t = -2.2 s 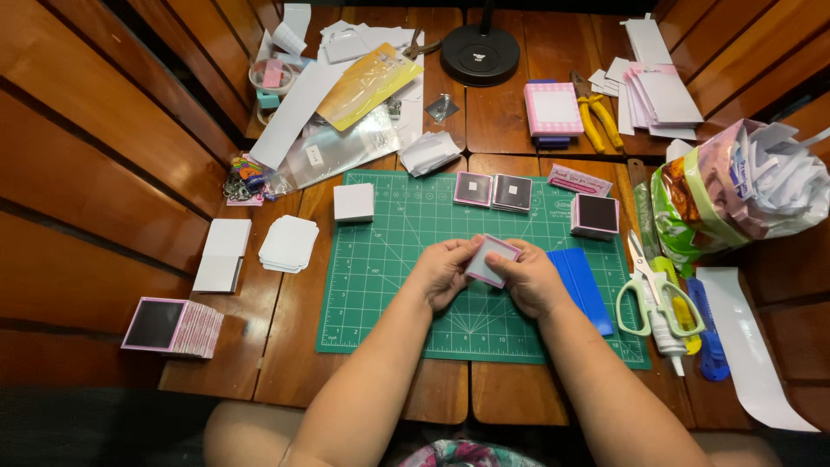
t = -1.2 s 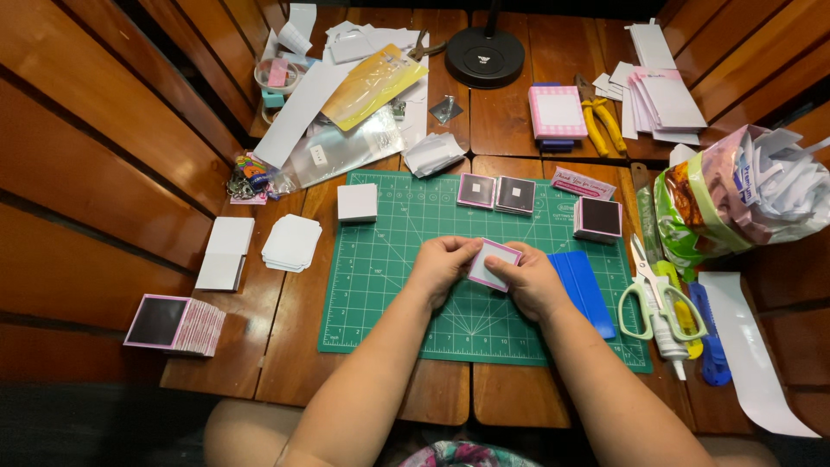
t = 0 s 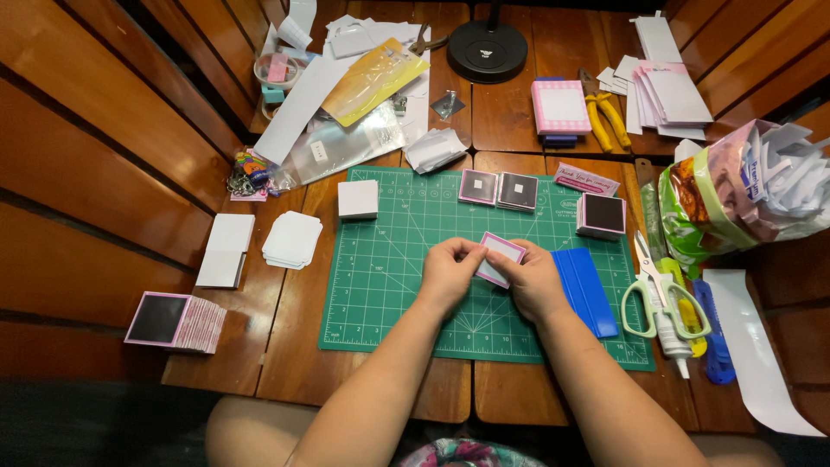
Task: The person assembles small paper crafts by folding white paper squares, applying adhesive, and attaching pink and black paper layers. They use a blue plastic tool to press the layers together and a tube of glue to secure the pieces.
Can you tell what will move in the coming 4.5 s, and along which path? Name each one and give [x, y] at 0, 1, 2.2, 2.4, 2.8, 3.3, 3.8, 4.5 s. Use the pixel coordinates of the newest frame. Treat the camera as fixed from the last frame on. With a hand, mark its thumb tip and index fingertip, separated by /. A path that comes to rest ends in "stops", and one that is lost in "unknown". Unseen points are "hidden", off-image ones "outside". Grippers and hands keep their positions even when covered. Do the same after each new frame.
pink-bordered square card: [499, 259] [496, 258] [502, 260] [502, 260] [493, 269] [485, 269] [493, 280] [492, 273]
left hand: [485, 247]/[484, 251] [473, 252]/[478, 263] [482, 269]/[482, 273] [483, 267]/[483, 269] [480, 246]/[479, 240] [465, 246]/[467, 247] [478, 262]/[481, 253] [479, 258]/[482, 243]
right hand: [485, 253]/[495, 247] [487, 250]/[498, 248] [492, 253]/[504, 252] [493, 253]/[503, 251] [479, 266]/[490, 259] [493, 258]/[493, 248] [505, 271]/[507, 251] [509, 268]/[513, 253]

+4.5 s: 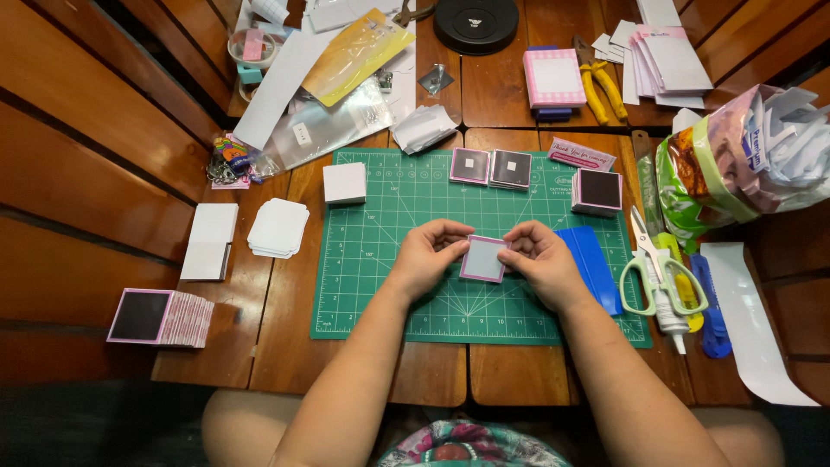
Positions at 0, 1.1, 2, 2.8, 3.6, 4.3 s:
pink-bordered square card: [484, 258] [488, 254] [491, 249] [483, 241] [479, 246] [470, 235]
left hand: [470, 242]/[473, 227] [472, 241]/[468, 231] [476, 249]/[465, 226] [470, 259]/[466, 246] [478, 255]/[472, 242] [476, 228]/[464, 232]
right hand: [501, 252]/[505, 236] [506, 244]/[516, 235] [506, 240]/[520, 227] [498, 258]/[504, 222] [489, 251]/[490, 244] [491, 243]/[495, 218]

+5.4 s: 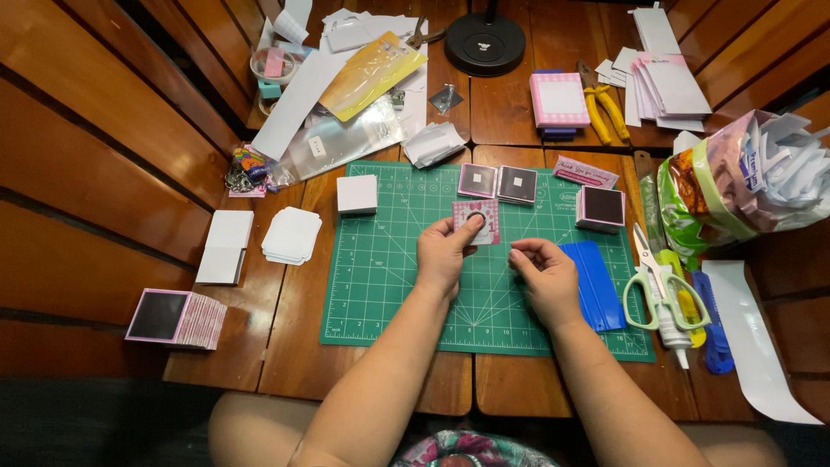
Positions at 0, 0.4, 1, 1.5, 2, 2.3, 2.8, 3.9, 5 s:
pink-bordered square card: [476, 222] [476, 222] [493, 250] [483, 244] [490, 256] [489, 261] [487, 264] [479, 255] [477, 261]
left hand: [486, 216]/[477, 220] [484, 217]/[475, 221] [501, 249]/[491, 245] [490, 242]/[482, 246] [501, 257]/[493, 256] [499, 259]/[494, 256] [498, 264]/[494, 259] [494, 260]/[484, 260] [495, 263]/[487, 254]
right hand: [513, 252]/[515, 242] [516, 250]/[518, 242] [521, 249]/[517, 225] [494, 267]/[497, 268] [510, 245]/[514, 220] [498, 256]/[498, 235] [500, 259]/[485, 234] [494, 272]/[496, 229] [495, 263]/[465, 248]

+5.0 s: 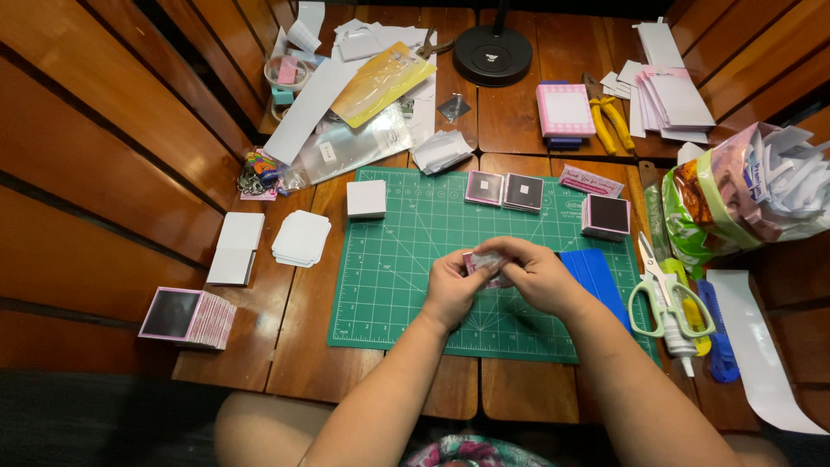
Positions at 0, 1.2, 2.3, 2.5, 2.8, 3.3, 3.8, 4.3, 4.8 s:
black adhesive magnet square: hidden hidden hidden hidden [316, 215] [489, 302] [494, 289] [494, 282] [495, 282]
left hand: [501, 267]/[494, 258] [265, 235]/[253, 230] [228, 250]/[217, 237] [234, 251]/[219, 237] [325, 229]/[307, 218] [492, 282]/[487, 283] stops
right hand: [501, 268]/[472, 252] [491, 275]/[491, 246] [489, 277]/[488, 239] [490, 278]/[488, 240] [489, 280]/[491, 236] [484, 328]/[490, 280] [489, 314]/[496, 282] stops

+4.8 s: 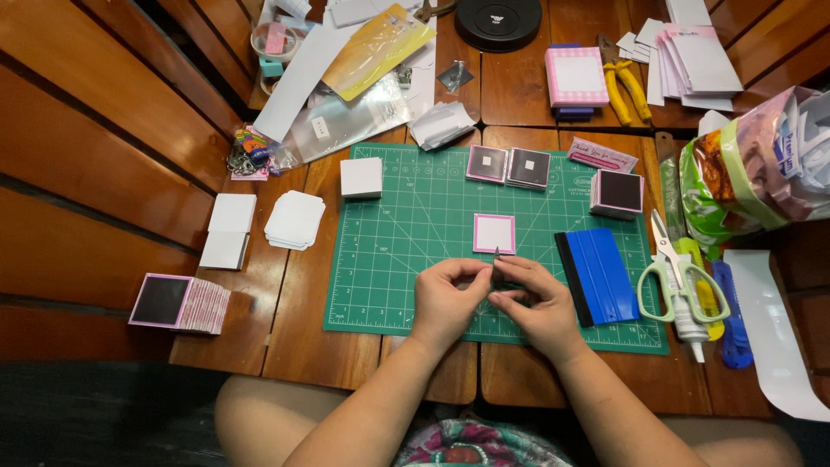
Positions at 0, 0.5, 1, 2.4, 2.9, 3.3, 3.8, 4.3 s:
right hand: [487, 298]/[495, 263] [487, 295]/[499, 262] [487, 294]/[499, 262] [490, 293]/[500, 261] [490, 294]/[501, 262] [490, 295]/[500, 264] [489, 295]/[498, 265] [507, 293]/[515, 249]

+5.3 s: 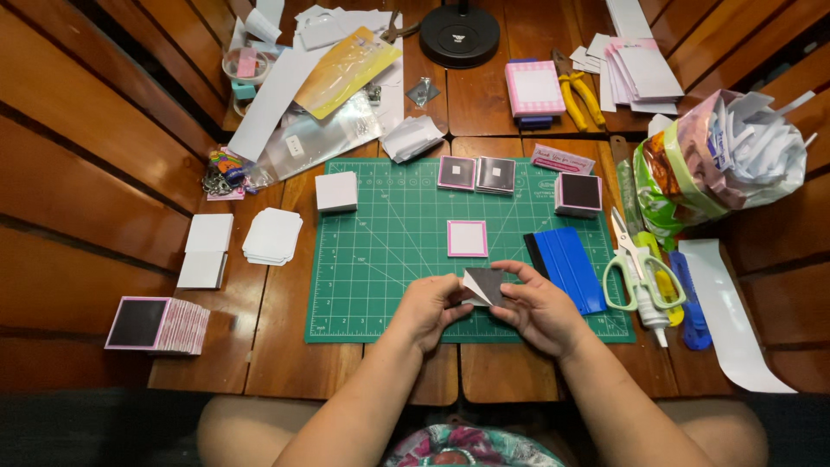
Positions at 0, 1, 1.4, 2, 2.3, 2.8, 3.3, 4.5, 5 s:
white backing paper square: [472, 288] [425, 264] [435, 263] [487, 278] [504, 265] [771, 129] hidden hidden hidden
light green scissors: [635, 261] [635, 261] [635, 261] [635, 261] [635, 261] [635, 261] [635, 261] [654, 283] [729, 327]
left hand: [466, 285]/[468, 284] [411, 270]/[415, 268] [423, 265]/[425, 263] [478, 273]/[483, 270] [497, 274]/[501, 273] [407, 252]/[406, 245] [414, 259]/[413, 251] [421, 264]/[415, 254] [422, 266]/[421, 256]
right hand: [503, 287]/[494, 264] [507, 282]/[505, 259] [508, 277]/[502, 269] [476, 303]/[495, 261] [509, 280]/[503, 269] [802, 129]/[805, 116] [758, 183]/[739, 173] [688, 288]/[679, 277] [774, 351]/[765, 341]

